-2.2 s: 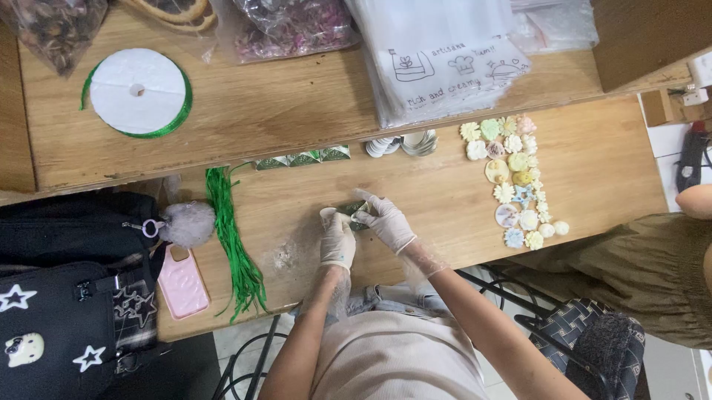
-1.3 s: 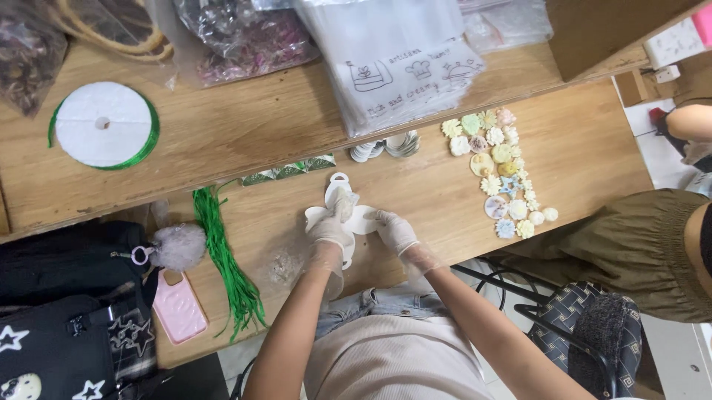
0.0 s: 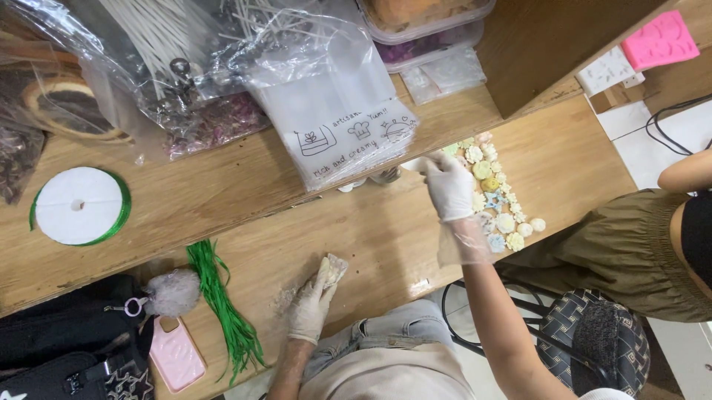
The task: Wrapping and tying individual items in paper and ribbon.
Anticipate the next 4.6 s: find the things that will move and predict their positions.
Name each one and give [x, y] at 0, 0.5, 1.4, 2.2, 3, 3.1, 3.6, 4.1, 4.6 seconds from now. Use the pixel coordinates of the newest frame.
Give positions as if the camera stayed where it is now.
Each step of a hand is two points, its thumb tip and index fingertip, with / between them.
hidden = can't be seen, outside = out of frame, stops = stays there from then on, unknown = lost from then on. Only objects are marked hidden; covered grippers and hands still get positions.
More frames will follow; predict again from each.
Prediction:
green and white petal-fold paper box: [413, 164] [396, 160] [368, 153] stops
small clear printed plastic bag: [332, 270] [330, 276] [351, 268] [339, 303] [378, 304] [391, 305] [407, 298] [379, 301] [348, 299]
cream flower-shaped candle: [330, 272] [329, 277] [349, 269] [333, 306] [382, 312] [394, 312] [384, 321] [365, 335] [344, 359]
left hand: [334, 287]/[324, 262] [330, 292]/[322, 267] [356, 289]/[339, 256] [336, 298]/[333, 279] [382, 305]/[388, 295] [396, 307]/[399, 294] [397, 306]/[383, 274] [363, 347]/[285, 287] [356, 364]/[228, 333]
right hand: [425, 162]/[420, 160] [376, 155]/[383, 148] [361, 248]/[344, 245] [358, 304]/[354, 284] [398, 305]/[388, 285] [410, 300]/[403, 284] [447, 302]/[421, 296] [420, 303]/[423, 250] [383, 294]/[371, 259]

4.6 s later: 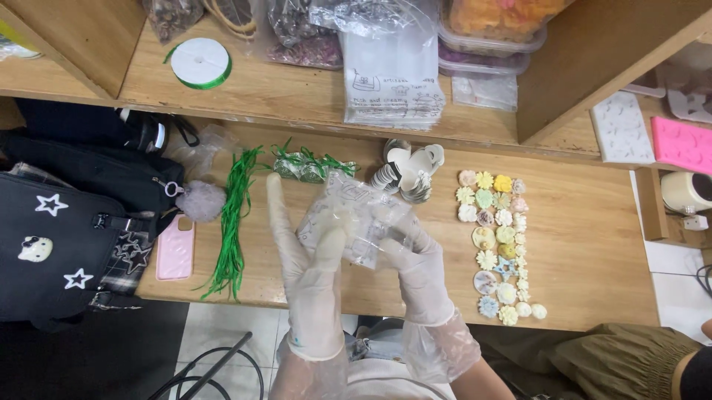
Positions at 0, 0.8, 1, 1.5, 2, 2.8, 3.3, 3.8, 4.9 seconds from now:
small clear printed plastic bag: [354, 219] [373, 224] [398, 235] [406, 234] [379, 229] [374, 228] [376, 217] [385, 219] [449, 194]
cream flower-shaped candle: [338, 223] [370, 240] [392, 250] [418, 264] [467, 239] [472, 230] [472, 230] [472, 230] hidden
left hand: [344, 235]/[272, 183] [342, 218]/[316, 185] [378, 225]/[350, 191] [395, 216]/[376, 188] [361, 214]/[343, 188] [353, 213]/[339, 192] [351, 205]/[333, 187] [369, 191]/[373, 195] [427, 203]/[414, 153]
right hand: [379, 245]/[382, 216] [373, 258]/[378, 218] [390, 271]/[393, 235] [409, 279]/[420, 251] [457, 239]/[475, 238] [449, 233]/[464, 227] [387, 217]/[383, 216] [402, 196]/[392, 200] [462, 202]/[452, 189]

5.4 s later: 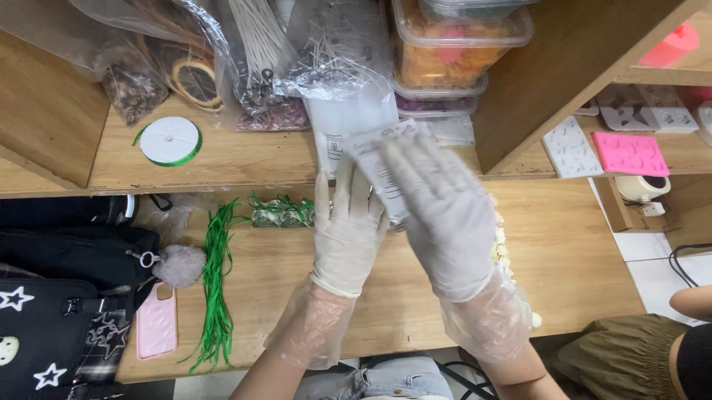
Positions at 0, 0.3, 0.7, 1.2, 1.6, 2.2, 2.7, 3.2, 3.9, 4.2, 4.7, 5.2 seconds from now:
small clear printed plastic bag: [384, 167] [371, 159] [345, 161] [336, 157] [336, 156] [334, 156] [345, 158] hidden hidden hidden hidden hidden
left hand: [392, 202]/[378, 160] [376, 210]/[366, 176] [384, 199]/[378, 171] [389, 197]/[372, 167] [390, 201]/[368, 168] [308, 193]/[298, 168] [351, 190]/[342, 158] [369, 181]/[322, 140] [359, 175]/[335, 149] [354, 168]/[330, 144] [338, 283]/[325, 272] [323, 296]/[312, 285]
right hand: [413, 179]/[408, 138] [374, 209]/[362, 166] [341, 199]/[342, 149] [316, 219]/[339, 121] [312, 215]/[331, 110] [313, 221]/[328, 109] [341, 200]/[349, 141] [411, 176]/[436, 129] [402, 172]/[428, 137] [393, 172]/[428, 137] [416, 210]/[421, 216] [399, 227]/[427, 233]

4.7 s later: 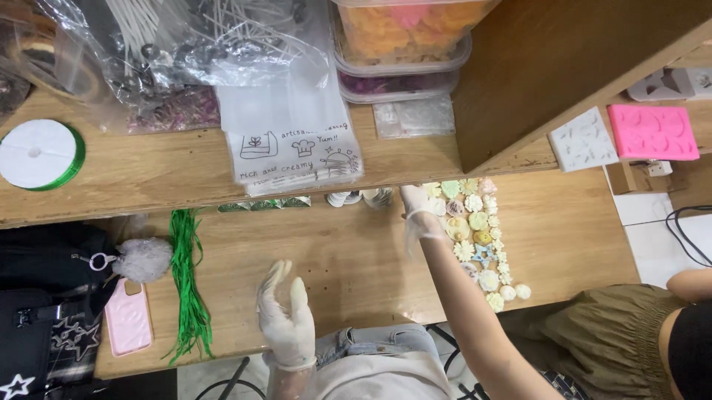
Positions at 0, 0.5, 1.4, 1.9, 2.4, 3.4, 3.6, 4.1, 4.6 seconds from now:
stack of petal-shaped paper box blanks: [359, 198] [364, 199] [377, 211] [380, 265] [370, 272] [382, 277] [383, 285] [372, 262] [370, 258]
left hand: [296, 280]/[279, 269] [285, 289]/[272, 277] [331, 251]/[292, 229] [377, 273]/[328, 221] [358, 267]/[324, 235] [341, 255]/[342, 240] [343, 259]/[340, 247] [309, 246]/[329, 236] [360, 264]/[319, 251]
right hand: [399, 173]/[406, 177] [380, 193]/[413, 196] [403, 218]/[413, 214] [406, 256]/[413, 242] [390, 268]/[391, 243] [410, 253]/[407, 234] [410, 258]/[412, 237] [390, 246]/[398, 233] [374, 263]/[388, 254]

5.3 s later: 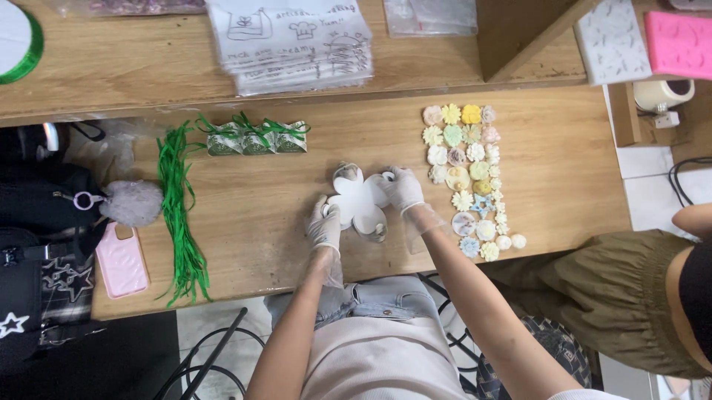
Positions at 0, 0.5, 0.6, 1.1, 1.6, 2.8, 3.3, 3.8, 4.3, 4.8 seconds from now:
stack of petal-shaped paper box blanks: [359, 201] [361, 206] [359, 204] [356, 195] [359, 199] [302, 132] [283, 144] stops
green leaf-patterned gift box: [291, 138] [291, 138] [291, 138] [291, 138] [291, 138] [291, 138] [291, 138] [275, 221] [274, 230] [280, 238]
green ribbon bow: [290, 130] [290, 130] [290, 130] [290, 130] [290, 130] [290, 130] [290, 130] [284, 185] [294, 189] [297, 201]
left hand: [334, 206]/[322, 197] [335, 217]/[329, 205] [334, 215]/[327, 203] [324, 216]/[336, 212] [326, 211]/[335, 203] [219, 310]/[196, 264] unknown
right hand: [374, 180]/[380, 172] [379, 193]/[380, 184] [377, 194]/[380, 184] [387, 198]/[380, 197] [393, 205]/[383, 206] [332, 129]/[343, 123] [286, 129]/[295, 119] [302, 194]/[301, 188] [272, 173]/[273, 130] [277, 188]/[280, 181]

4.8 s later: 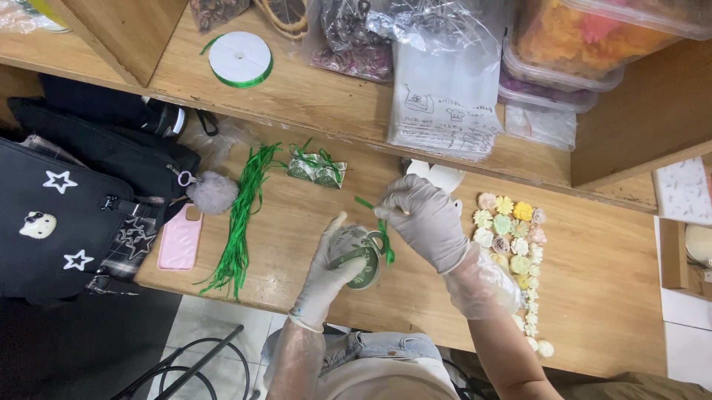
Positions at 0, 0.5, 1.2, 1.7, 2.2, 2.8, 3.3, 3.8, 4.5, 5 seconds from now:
green leaf-patterned gift box: [357, 257] [351, 264] [378, 259] [389, 256] [376, 241] [375, 240] [366, 229] [364, 238] [373, 259] [383, 263]
green ribbon bow: [382, 230] [369, 233] [386, 231] [382, 229] [370, 215] [370, 215] [362, 210] [364, 220] [374, 236] [382, 238]
left hand: [363, 266]/[342, 216] [327, 246]/[360, 241] [352, 246]/[379, 248] [378, 246]/[373, 231] [360, 238]/[357, 227] [372, 232]/[370, 221] [355, 230]/[354, 219] [362, 238]/[358, 225] [362, 256]/[359, 248] [371, 257]/[367, 251]
right hand: [379, 214]/[383, 209] [418, 160]/[426, 153] [387, 237]/[384, 230] [387, 241]/[385, 232] [382, 227]/[388, 214] [381, 230]/[385, 225] [390, 230]/[396, 224] [374, 232]/[376, 227] [412, 234]/[407, 229] [420, 229]/[415, 224]

